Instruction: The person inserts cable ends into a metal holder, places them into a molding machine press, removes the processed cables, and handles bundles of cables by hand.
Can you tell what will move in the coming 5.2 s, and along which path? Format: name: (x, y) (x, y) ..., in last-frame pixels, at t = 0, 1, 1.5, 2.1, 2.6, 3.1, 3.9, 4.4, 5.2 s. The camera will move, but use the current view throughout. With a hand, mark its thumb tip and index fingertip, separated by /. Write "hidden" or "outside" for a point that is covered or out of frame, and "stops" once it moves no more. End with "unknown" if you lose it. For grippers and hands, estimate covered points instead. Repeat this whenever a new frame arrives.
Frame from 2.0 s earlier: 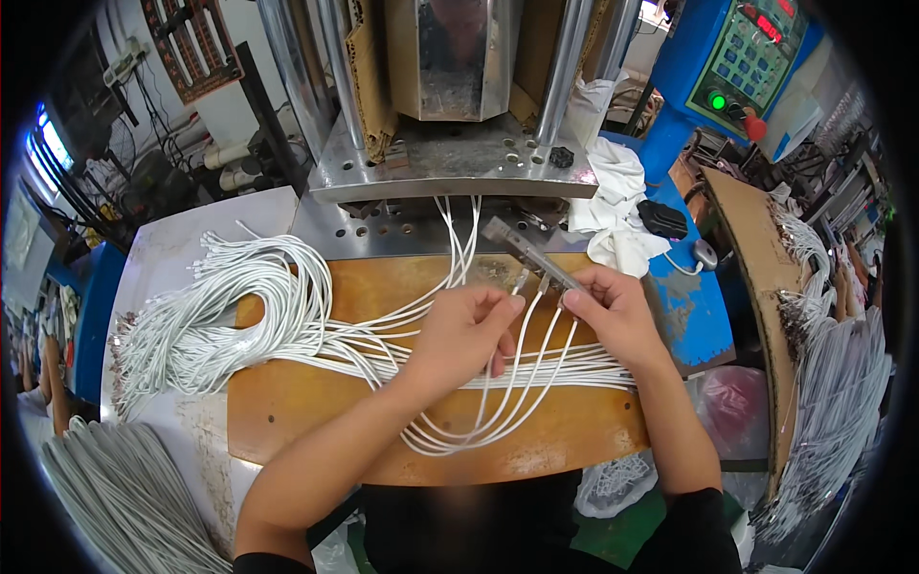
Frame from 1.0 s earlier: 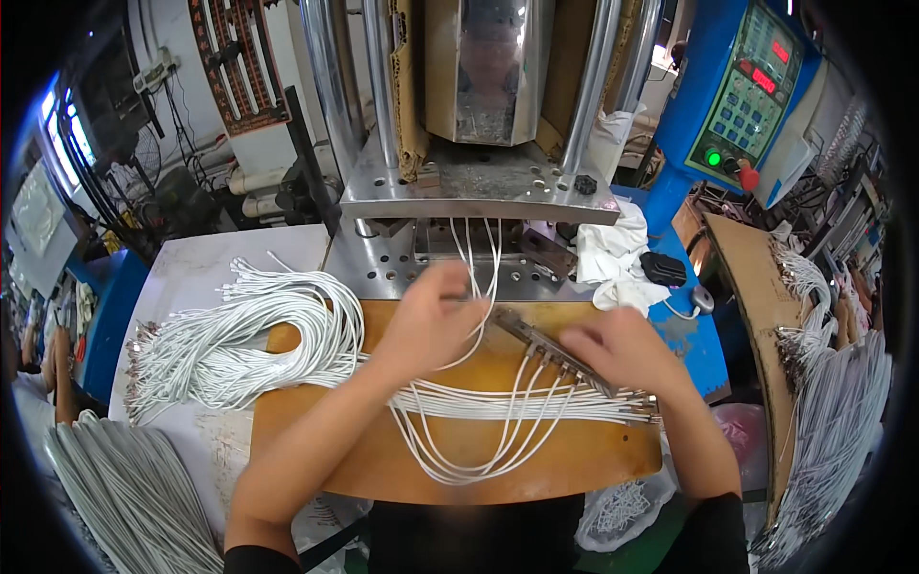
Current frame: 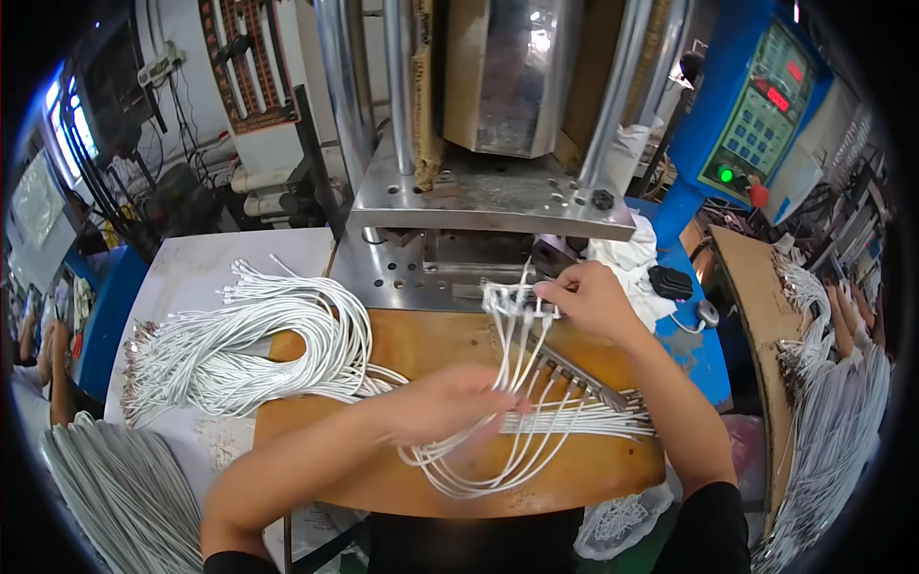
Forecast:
metal connector holder bar: (510, 294) (570, 315) stops
bunch of four white cables: (503, 481) (506, 383) (483, 361) stops
white plastic molding runner: (517, 301) (555, 322) (555, 322) (555, 322) (555, 322) (555, 322) (555, 322) (555, 322) (694, 442)
left hand: (508, 393)/(515, 414) (556, 337)/(543, 332) (495, 268)/(490, 252) (482, 289)/(475, 274) (465, 259)/(475, 230) (475, 251)/(481, 227) (358, 493)/(379, 458) (366, 491)/(382, 457) (488, 421)/(486, 406)
right hand: (547, 290)/(561, 297) (564, 239)/(562, 234) (538, 243)/(536, 231) (517, 270)/(504, 247) (506, 257)/(487, 226) (496, 240)/(493, 229) (594, 488)/(576, 449) (588, 485)/(579, 446) (711, 424)/(717, 416)

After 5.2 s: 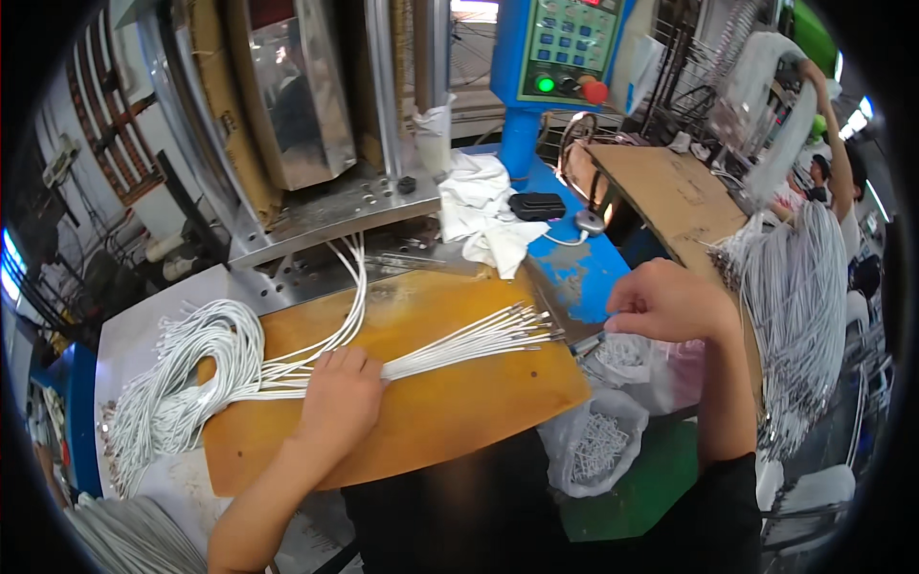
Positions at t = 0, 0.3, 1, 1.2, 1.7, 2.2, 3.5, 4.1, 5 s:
metal connector holder bar: (414, 261) (414, 261) (414, 261) (414, 261) (403, 261) (419, 274) (413, 282) (403, 290) (408, 298)
bunch of four white cables: hidden hidden (360, 335) (411, 436) (383, 418) (390, 432) (385, 430) (402, 406) (409, 403)
left hand: (382, 384)/(375, 371) (385, 374)/(374, 370) (306, 352)/(308, 360) (415, 397)/(418, 409) (387, 295)/(397, 307) (428, 325)/(430, 329) (409, 308)/(415, 319) (375, 306)/(385, 318) (385, 313)/(391, 326)
right hand: (608, 322)/(617, 312) (462, 368)/(453, 334) (439, 343)/(441, 334) (419, 350)/(417, 341) (427, 272)/(429, 264) (444, 283)/(442, 304) (440, 300)/(435, 293) (423, 315)/(424, 304) (430, 323)/(431, 310)

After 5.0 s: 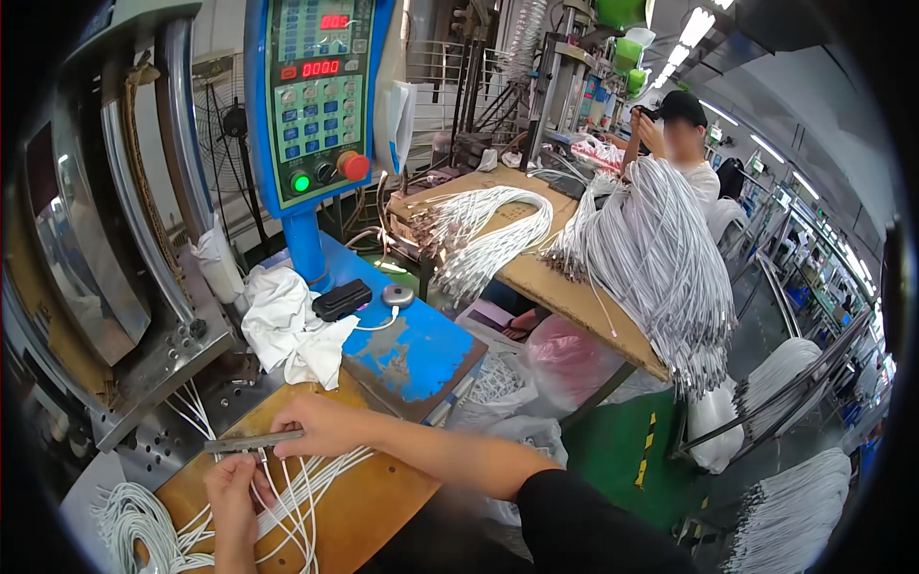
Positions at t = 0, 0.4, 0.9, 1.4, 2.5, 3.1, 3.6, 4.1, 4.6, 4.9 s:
metal connector holder bar: hidden hidden hidden hidden (223, 404) (244, 404) stops
metal connector holder bar: (256, 441) (268, 435) (275, 435) (275, 435) (275, 435) (284, 431) (204, 368) hidden hidden hidden
bunch of four white cables: (195, 517) (195, 517) (195, 517) (223, 486) hidden hidden hidden hidden hidden hidden
bunch of four white cables: (299, 534) (306, 531) (304, 531) (304, 531) (304, 531) (304, 554) (238, 488) (219, 486) stops
left hand: (247, 458)/(258, 467) outside (183, 496)/(194, 502) (198, 405)/(209, 399) (91, 497)/(95, 498) (308, 501)/(283, 462) (266, 455)/(252, 461) (192, 402)/(190, 399) (178, 400)/(176, 379) (186, 403)/(175, 382)
right hand: (286, 455)/(283, 440) (293, 443)/(300, 433) (262, 422)/(259, 400) (188, 340)/(177, 333) (235, 406)/(244, 394) (339, 434)/(342, 422) (235, 351)/(235, 347) (226, 343)/(221, 325) (199, 385)/(191, 367) (196, 385)/(192, 372)

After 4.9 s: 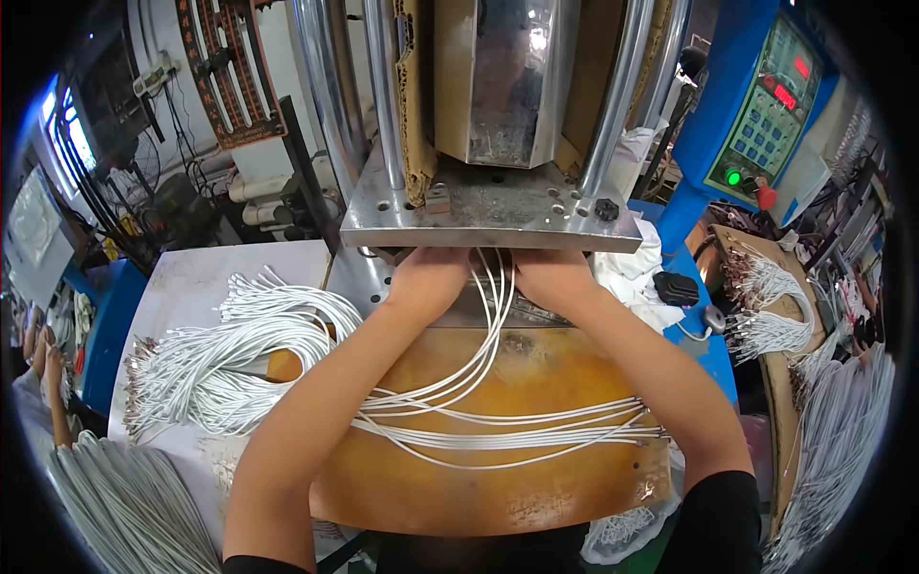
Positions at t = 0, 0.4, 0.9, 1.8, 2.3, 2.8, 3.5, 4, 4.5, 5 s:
left hand: (463, 262)/(463, 236) (437, 280)/(432, 246) (408, 546)/(411, 479) (356, 500)/(374, 475) (446, 465)/(468, 428) (475, 426)/(469, 421) (487, 430)/(486, 420) (483, 432)/(485, 426) stops
right hand: (504, 259)/(502, 242) (526, 262)/(511, 239) (486, 214)/(486, 194) (598, 498)/(582, 460) (514, 486)/(507, 426) (505, 435)/(519, 414) (513, 444)/(522, 421) (511, 445)/(523, 422) (505, 445)/(522, 423) (503, 450)/(518, 424)

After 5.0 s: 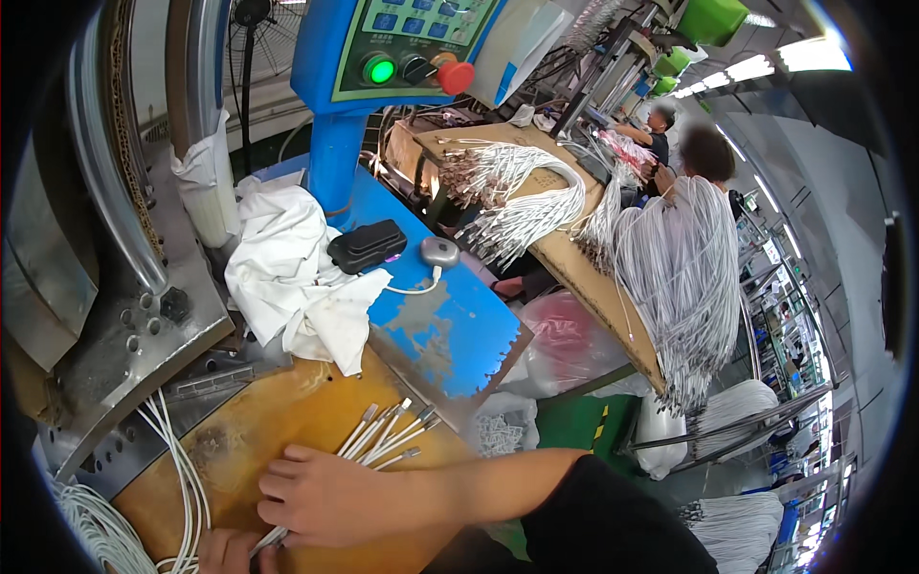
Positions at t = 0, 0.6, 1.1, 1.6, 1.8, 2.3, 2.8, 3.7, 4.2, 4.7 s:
metal connector holder bar: (213, 383) (213, 383) (213, 383) (213, 383) (213, 383) (227, 380) (232, 409) (224, 446) (244, 450) (259, 455)
bunch of four white cables: hidden hidden hidden (303, 572) outside outside outside outside outside outside
left hand: (263, 545)/(262, 542) (265, 548)/(263, 542) (252, 543)/(250, 534) outside (348, 501)/(359, 509) (260, 456)/(277, 437) (297, 473)/(298, 462) (277, 462)/(292, 482) (266, 464)/(283, 489) (263, 466)/(282, 498)
right hand: (298, 543)/(287, 515) (299, 546)/(291, 517) (292, 539)/(284, 512) (304, 486)/(297, 478) (328, 456)/(306, 438) (279, 371)/(262, 354) (278, 402)/(297, 429) (278, 448)/(269, 444) (286, 456)/(270, 434) (300, 458)/(281, 433)

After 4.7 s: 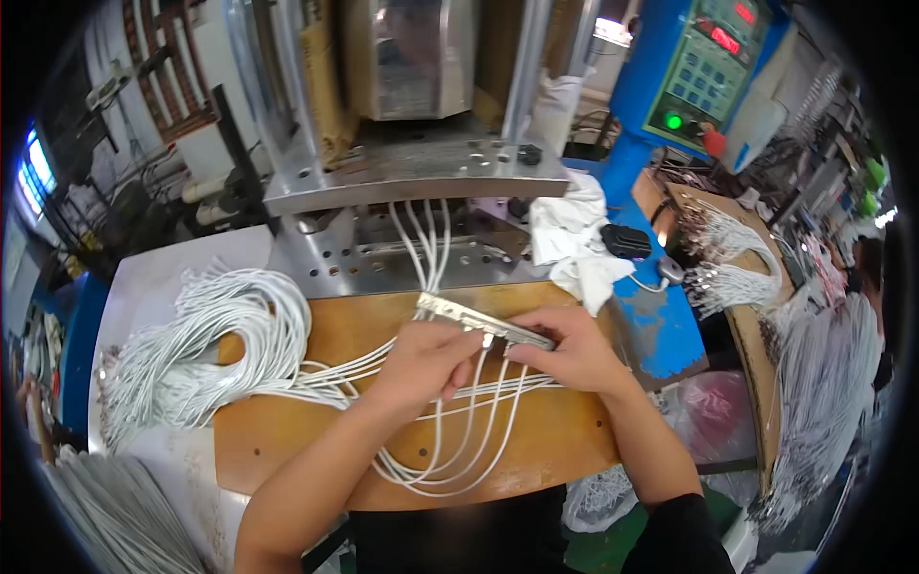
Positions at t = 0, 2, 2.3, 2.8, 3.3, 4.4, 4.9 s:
metal connector holder bar: (485, 323) (484, 333) (484, 333) (464, 276) hidden hidden hidden
metal connector holder bar: hidden (493, 278) (469, 261) stops
bunch of four white cables: (457, 471) (430, 460) (430, 460) (440, 421) (395, 340) (410, 341) (400, 338)
white plastic molding runner: hidden (466, 286) (635, 408) hidden hidden hidden hidden
right hand: (512, 343)/(508, 320) (485, 278)/(498, 273) (577, 353)/(583, 337) (514, 278)/(520, 283) (488, 181)/(475, 169) (438, 227)/(435, 214) (440, 220)/(437, 209)

